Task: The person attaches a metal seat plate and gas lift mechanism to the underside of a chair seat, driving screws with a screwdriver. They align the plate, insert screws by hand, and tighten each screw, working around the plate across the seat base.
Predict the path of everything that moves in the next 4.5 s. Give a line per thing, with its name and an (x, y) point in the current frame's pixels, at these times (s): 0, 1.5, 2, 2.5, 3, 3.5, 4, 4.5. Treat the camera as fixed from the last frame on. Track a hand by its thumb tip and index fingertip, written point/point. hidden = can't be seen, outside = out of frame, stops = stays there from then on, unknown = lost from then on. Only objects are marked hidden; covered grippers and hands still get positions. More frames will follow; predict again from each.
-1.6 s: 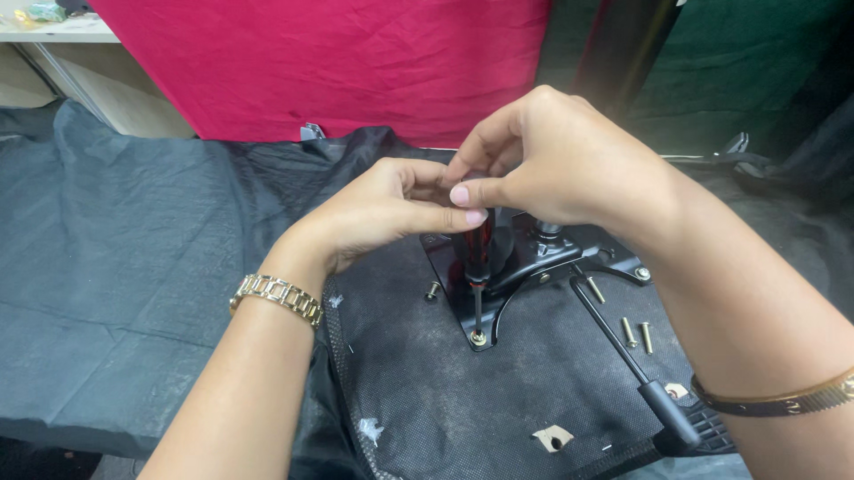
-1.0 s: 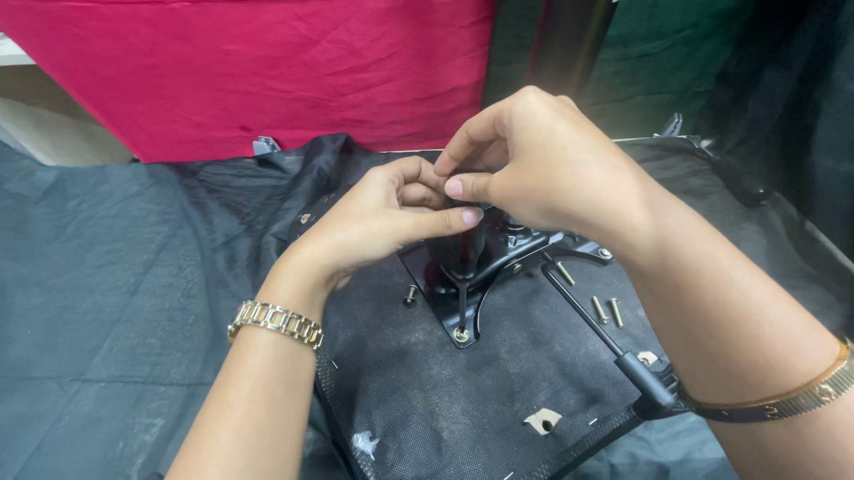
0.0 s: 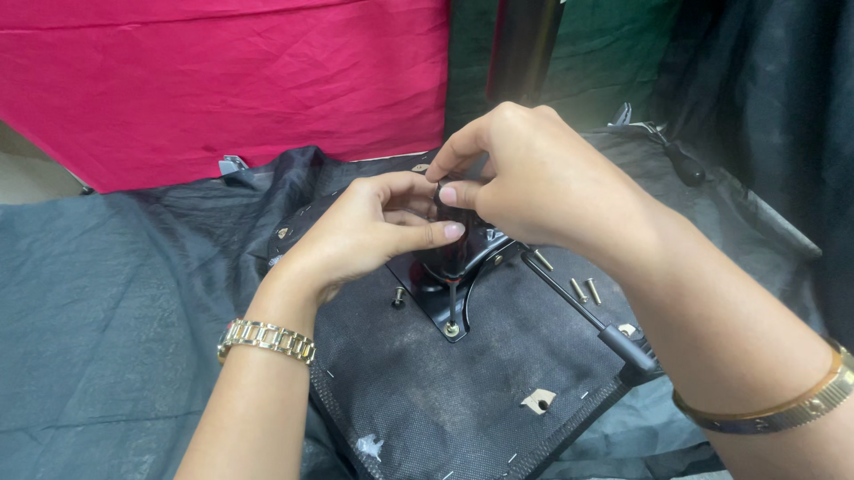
left hand: (455, 233)/(448, 203) (462, 217)/(467, 188) (463, 220)/(465, 197) (462, 218)/(464, 195) (460, 224)/(462, 201) (459, 219)/(462, 200) (453, 220)/(459, 201) (455, 213)/(458, 195)
right hand: (451, 195)/(438, 172) (423, 189)/(427, 167) (426, 191)/(432, 169) (426, 185)/(432, 170) (428, 188)/(431, 168) (428, 186)/(431, 175) (417, 195)/(424, 176) (423, 177)/(432, 156)

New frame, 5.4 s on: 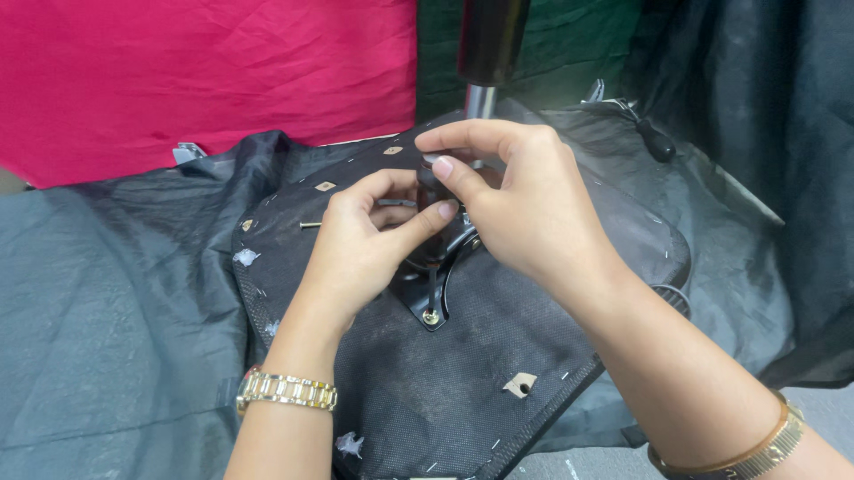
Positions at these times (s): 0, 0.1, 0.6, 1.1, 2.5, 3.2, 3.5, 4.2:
left hand: (450, 211)/(441, 186) (448, 211)/(436, 189) (442, 210)/(438, 176) (444, 209)/(446, 182) (446, 214)/(446, 195) (450, 221)/(447, 205) (454, 220)/(450, 213) (440, 214)/(436, 201)
right hand: (437, 162)/(424, 137) (427, 176)/(431, 154) (398, 186)/(398, 159) (400, 184)/(406, 155) (417, 169)/(396, 140) (403, 183)/(406, 162) (421, 170)/(411, 152) (403, 177)/(387, 159)

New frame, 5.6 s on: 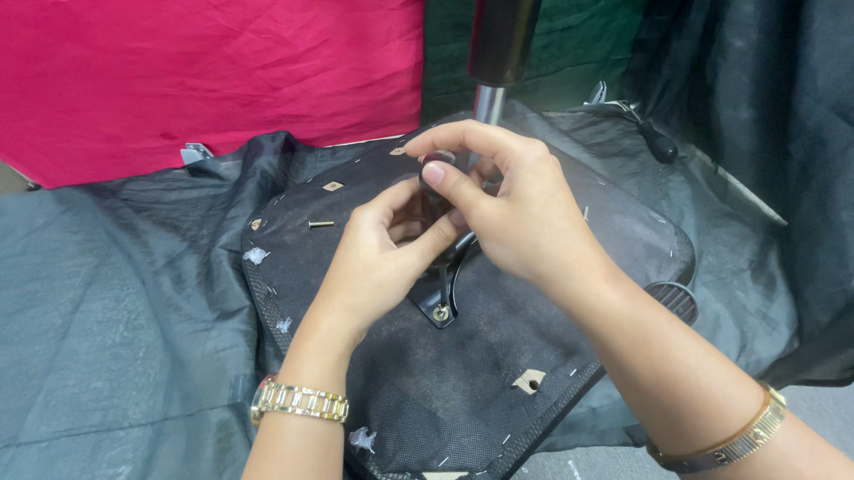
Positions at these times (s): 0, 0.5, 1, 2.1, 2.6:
black and red screwdriver: (439, 227) (444, 229) (448, 240) (502, 221) (581, 207)
left hand: (461, 216)/(457, 192) (464, 208)/(462, 184) (465, 211)/(460, 194) (478, 311)/(434, 273) (459, 309)/(442, 300)
right hand: (427, 174)/(416, 149) (429, 173)/(427, 157) (429, 173)/(418, 151) (498, 203)/(503, 167) (589, 182)/(596, 158)

